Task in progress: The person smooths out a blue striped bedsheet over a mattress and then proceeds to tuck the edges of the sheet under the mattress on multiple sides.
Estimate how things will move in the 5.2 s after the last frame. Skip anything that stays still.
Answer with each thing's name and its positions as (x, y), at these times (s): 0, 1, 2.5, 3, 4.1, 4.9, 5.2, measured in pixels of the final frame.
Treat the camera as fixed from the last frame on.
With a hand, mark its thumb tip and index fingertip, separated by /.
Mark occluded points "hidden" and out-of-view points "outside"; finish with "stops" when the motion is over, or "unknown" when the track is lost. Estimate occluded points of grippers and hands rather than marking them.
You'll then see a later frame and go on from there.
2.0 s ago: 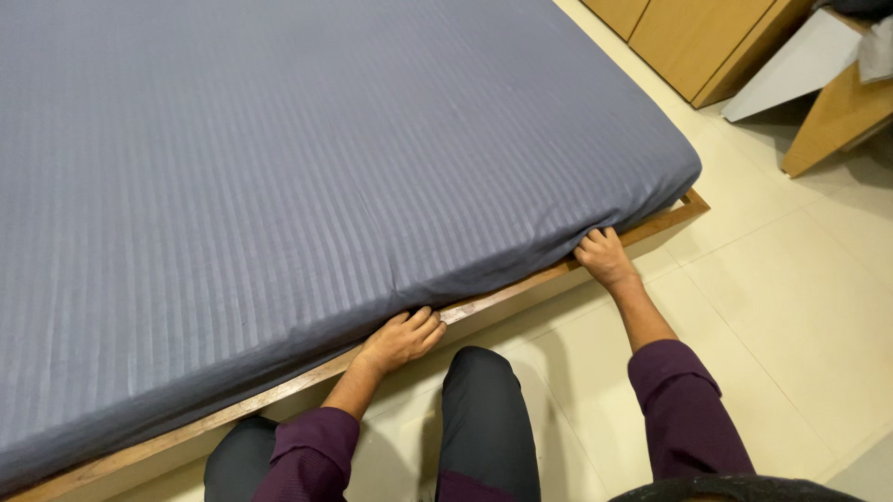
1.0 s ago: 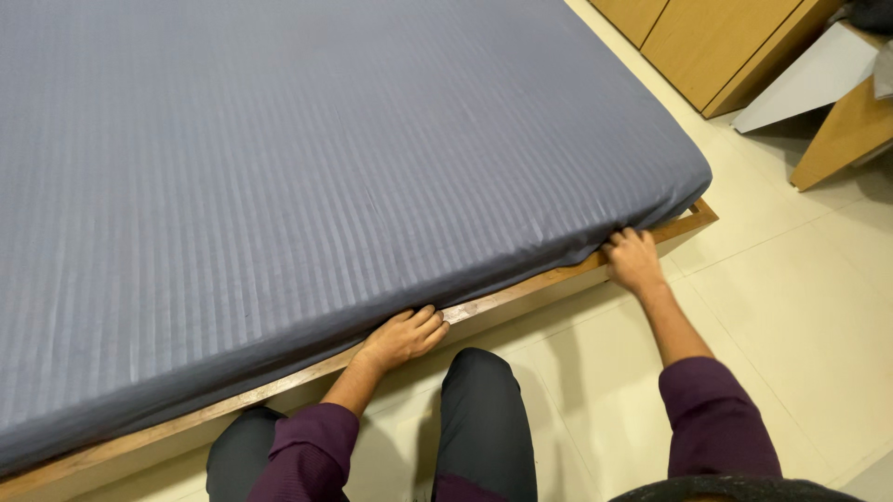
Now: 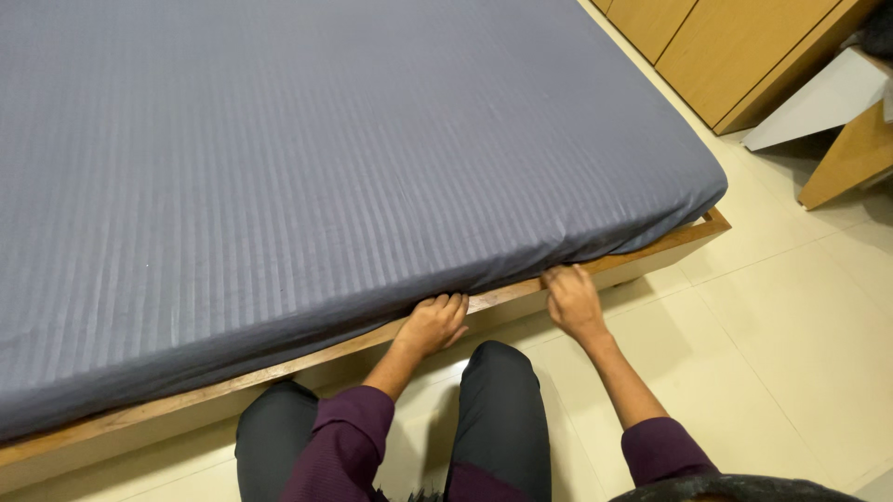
blue striped bedsheet: (328, 165) (297, 180) (275, 193) (270, 189) (268, 189) (252, 185) (247, 192)
left hand: (468, 329)/(466, 296) (419, 347)/(418, 312) (332, 373)/(317, 338) (328, 390)/(317, 339) (306, 391)/(298, 342) (269, 326)/(257, 330) (282, 354)/(265, 339)
right hand: (556, 286)/(553, 267) (474, 316)/(492, 281) (387, 364)/(392, 316) (369, 366)/(395, 317) (344, 386)/(356, 325) (422, 280)/(418, 270) (427, 291)/(423, 275)

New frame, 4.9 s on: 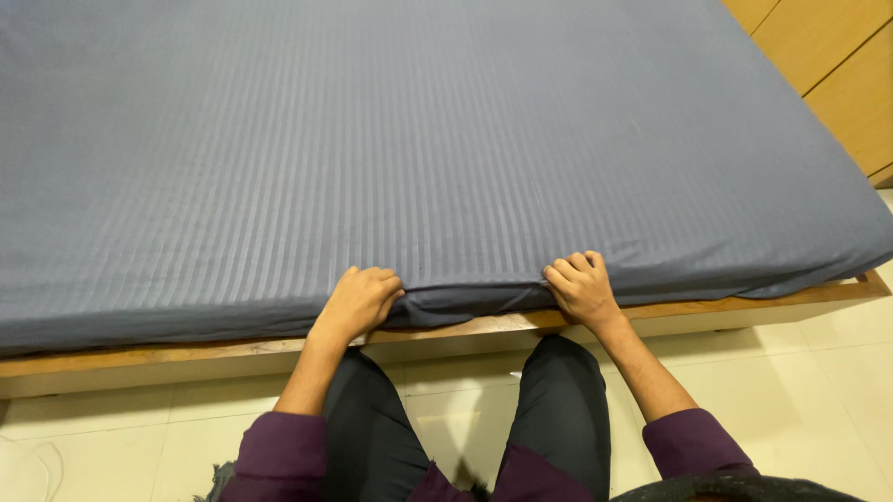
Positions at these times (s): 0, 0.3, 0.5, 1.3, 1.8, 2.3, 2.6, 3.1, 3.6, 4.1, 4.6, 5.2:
blue striped bedsheet: (416, 162) (414, 167) (419, 168) (421, 174) (420, 174) (429, 181) (429, 178) (441, 182) (451, 164) (470, 161) stops
left hand: (403, 291)/(392, 293) (414, 319)/(402, 303) (423, 327)/(419, 303) (452, 339)/(432, 317) (462, 346)/(455, 317) (461, 350)/(460, 315) (473, 348)/(463, 316) (538, 353)/(533, 315) (564, 330)/(571, 321) (585, 329)/(602, 315) (583, 331)/(607, 311) (589, 337)/(602, 326)
right hand: (547, 280)/(546, 271) (553, 292)/(555, 276) (537, 299)/(545, 288) (468, 350)/(503, 310) (463, 354)/(482, 311) (476, 349)/(474, 312) (494, 340)/(500, 310) (545, 332)/(564, 304) (657, 314)/(652, 291) (674, 329)/(668, 292) (676, 334)/(675, 297) (740, 323)/(738, 287)

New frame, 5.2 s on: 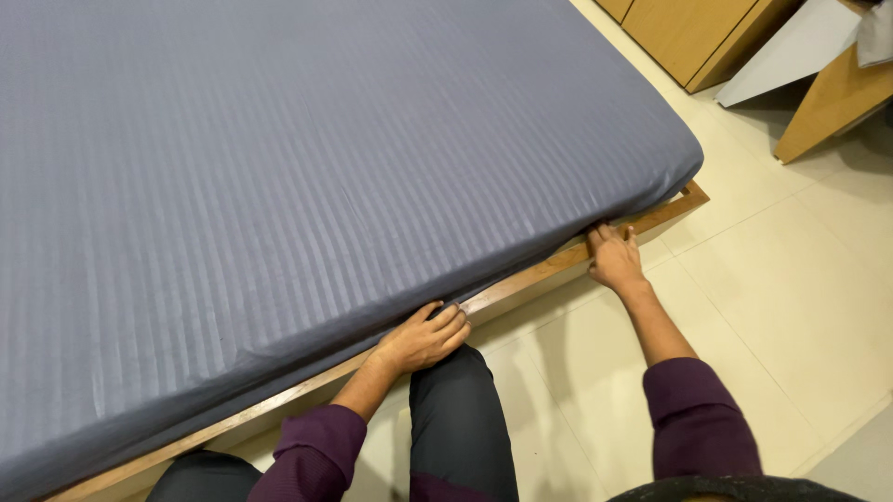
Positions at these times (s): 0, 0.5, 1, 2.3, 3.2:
blue striped bedsheet: (296, 173) (294, 177) (290, 191) (276, 214) (251, 220)
left hand: (453, 341)/(463, 325) (451, 337)/(464, 319) (453, 337)/(464, 321) (455, 325)/(461, 306) (407, 359)/(401, 333)
right hand: (598, 266)/(589, 232) (588, 263)/(580, 224) (568, 282)/(557, 250) (500, 317)/(489, 286) (456, 338)/(448, 299)

